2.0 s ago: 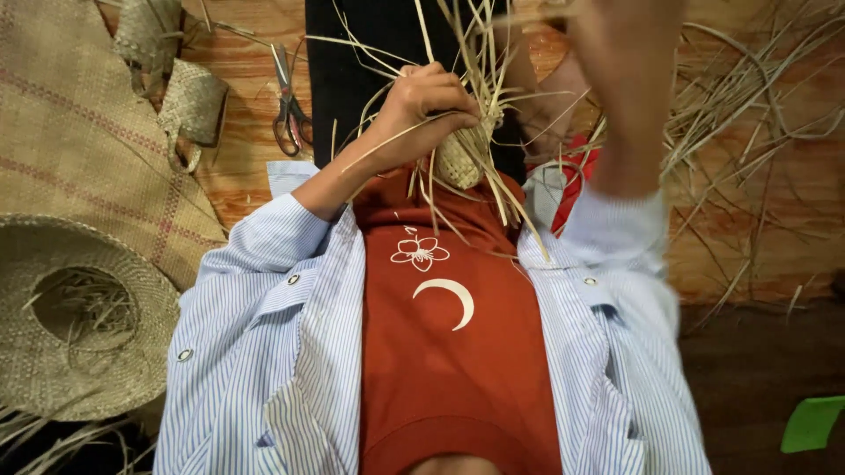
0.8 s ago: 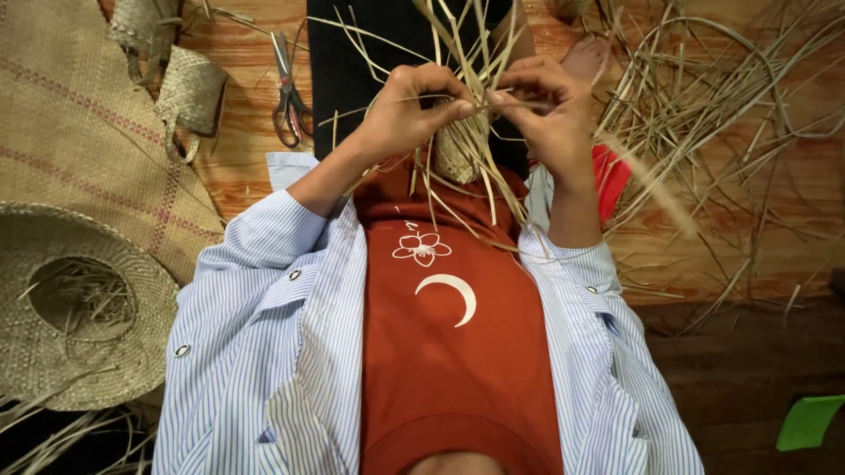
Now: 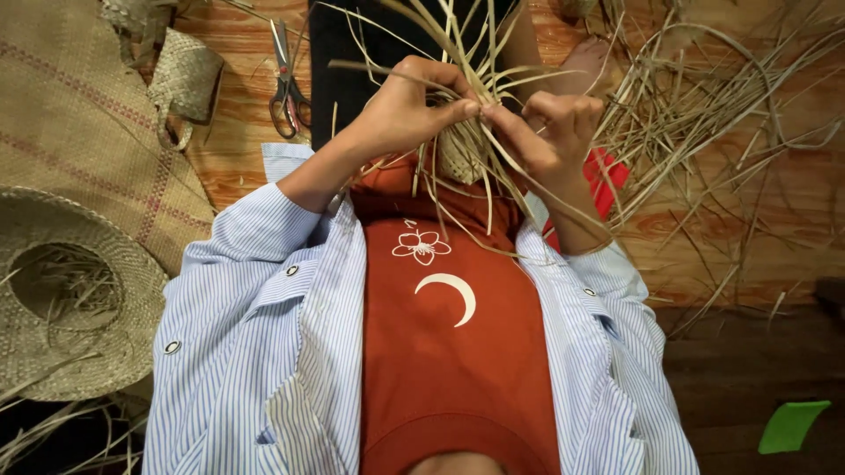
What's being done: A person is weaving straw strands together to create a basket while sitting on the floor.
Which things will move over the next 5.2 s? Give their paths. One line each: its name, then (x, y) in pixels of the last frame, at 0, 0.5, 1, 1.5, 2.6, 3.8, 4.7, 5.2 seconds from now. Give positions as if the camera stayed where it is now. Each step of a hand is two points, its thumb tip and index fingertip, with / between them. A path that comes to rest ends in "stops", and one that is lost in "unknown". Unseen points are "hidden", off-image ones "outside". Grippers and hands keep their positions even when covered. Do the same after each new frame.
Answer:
left hand: (473, 110)/(472, 107) (469, 108)/(475, 97) (471, 106)/(480, 93) (476, 107)/(474, 77) (478, 101)/(478, 89) (464, 108)/(461, 65) (459, 103)/(455, 67) (465, 107)/(462, 52)
right hand: (485, 109)/(493, 100) (487, 123)/(495, 119) (490, 117)/(492, 115) (490, 123)/(493, 110) (483, 115)/(486, 109) (477, 124)/(482, 109) (468, 126)/(475, 112) (468, 121)/(473, 114)

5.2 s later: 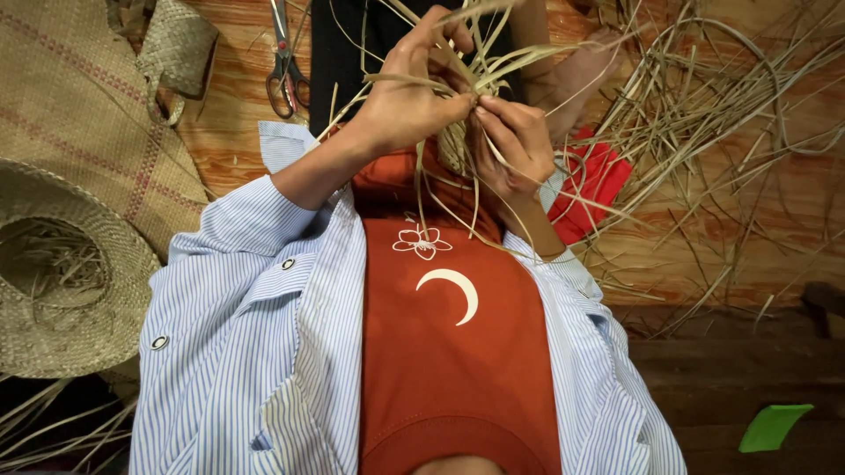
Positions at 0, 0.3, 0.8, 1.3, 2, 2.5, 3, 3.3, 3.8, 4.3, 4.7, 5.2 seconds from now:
right hand: (473, 115)/(479, 108) (473, 117)/(479, 109) (484, 103)/(490, 98) (484, 100)/(499, 97) (475, 125)/(485, 123) (480, 118)/(489, 116) (478, 121)/(490, 121) (490, 114)/(492, 104) (494, 129)/(497, 119) (501, 121)/(504, 115) (506, 139)/(501, 120) (494, 127)/(487, 113)

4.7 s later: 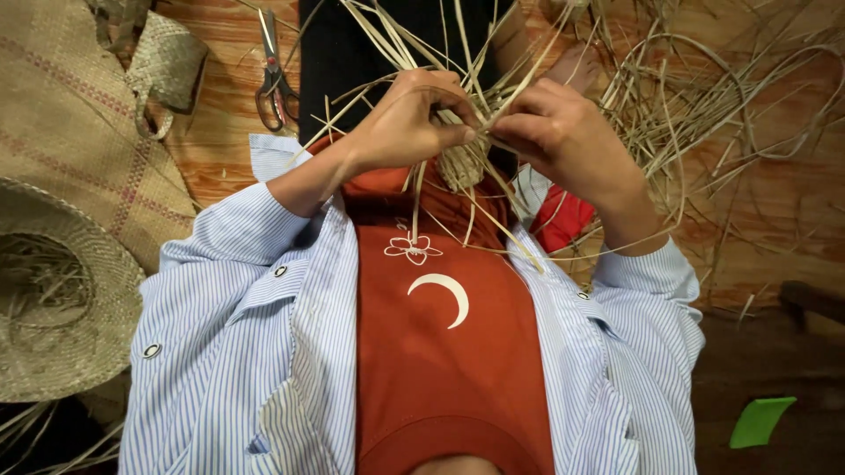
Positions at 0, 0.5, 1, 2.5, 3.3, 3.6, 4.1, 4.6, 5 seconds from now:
right hand: (501, 144)/(495, 126) (489, 133)/(481, 120) (483, 106)/(481, 104) (514, 91)/(540, 54) (485, 121)/(483, 109) (474, 129)/(489, 121) (486, 135)/(488, 138) stops

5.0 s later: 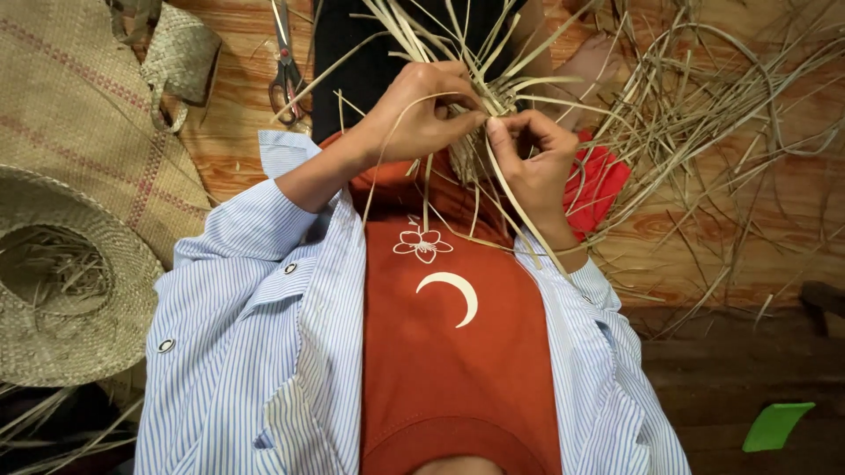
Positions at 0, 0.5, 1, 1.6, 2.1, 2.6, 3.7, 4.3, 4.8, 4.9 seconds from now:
partly woven straw basket: (471, 145) (467, 140) (463, 136) (466, 134) (466, 137) (476, 141) (469, 142) (464, 142) (454, 140) (454, 140)
scissors with dark handles: (287, 63) (287, 63) (254, 45) (227, 30) hidden hidden hidden hidden hidden hidden
left hand: (476, 119)/(478, 116) (469, 113)/(479, 109) (276, 25)/(264, 19) (235, 38)/(232, 34) (210, 76)/(216, 77) unknown
right hand: (491, 125)/(493, 130) (495, 121)/(500, 111) (491, 125)/(488, 115) (500, 122)/(496, 106) (498, 118)/(497, 117) (511, 133)/(509, 114) (490, 128)/(489, 111) (479, 139)/(487, 126) (465, 139)/(472, 120) (467, 134)/(472, 120)

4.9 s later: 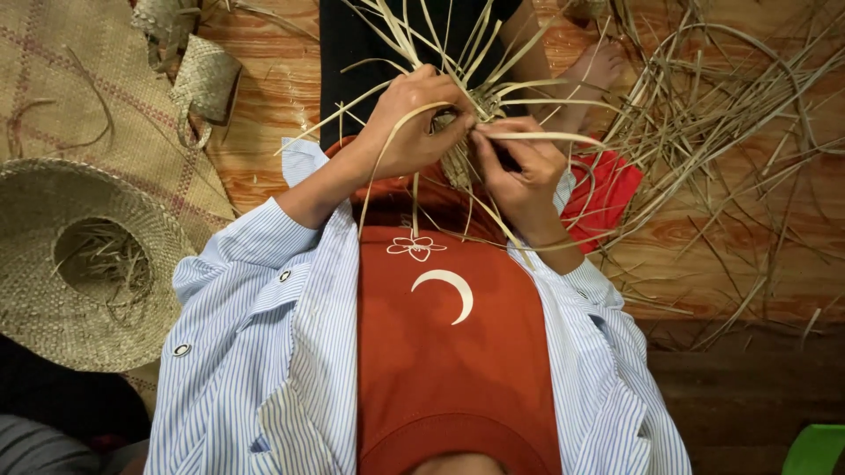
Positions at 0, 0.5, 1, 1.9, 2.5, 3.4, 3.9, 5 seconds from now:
partly woven straw basket: (463, 145) (474, 147) (478, 149) (477, 131) (491, 120) (497, 120) (497, 137) (489, 123)
left hand: (467, 122)/(461, 119) (467, 127)/(464, 125) (474, 128)/(479, 123) (467, 124)/(464, 120) (494, 119)/(498, 104) (495, 106)/(483, 118) (501, 124)/(503, 127) (492, 116)/(492, 117)
right hand: (476, 139)/(480, 125) (494, 117)/(496, 110) (506, 137)/(498, 129) (498, 134)/(496, 126) (522, 121)/(510, 107) (527, 92)/(527, 86) (524, 118)/(526, 112) (521, 71)/(521, 67)

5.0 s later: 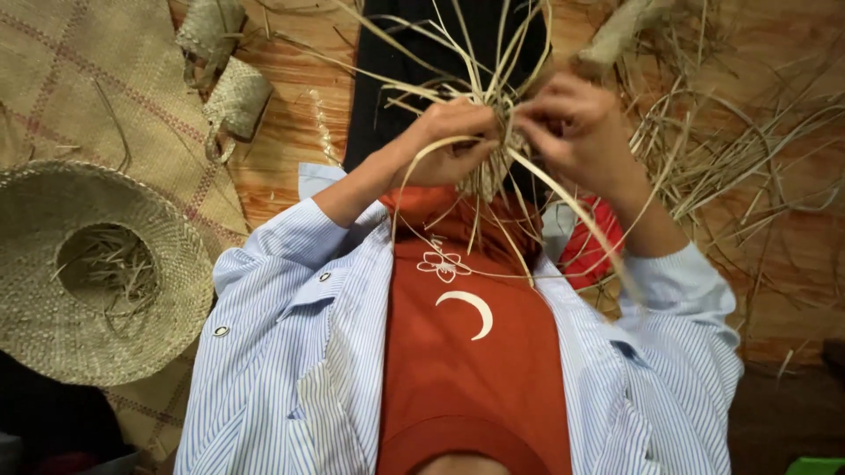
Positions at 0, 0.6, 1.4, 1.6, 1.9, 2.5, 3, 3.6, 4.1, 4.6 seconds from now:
partly woven straw basket: (492, 156) (489, 169) (487, 173) (488, 171) (490, 170) (490, 177) (482, 185) (483, 134) (482, 140) (474, 152)
left hand: (496, 149)/(496, 150) (494, 153)/(493, 158) (488, 161)/(492, 161) (488, 162)/(491, 165) (485, 158)/(488, 154) (495, 180)/(492, 179) (495, 170)/(499, 164) (476, 106)/(472, 102) (479, 124)/(474, 123) (487, 144)/(477, 152)
right hand: (522, 113)/(522, 110) (512, 161)/(514, 157) (522, 138)/(516, 123) (530, 135)/(519, 98) (575, 136)/(592, 122) (508, 88)/(483, 142) (482, 68)/(422, 192) (521, 87)/(527, 58) (510, 105)/(516, 93) (485, 177)/(500, 170)

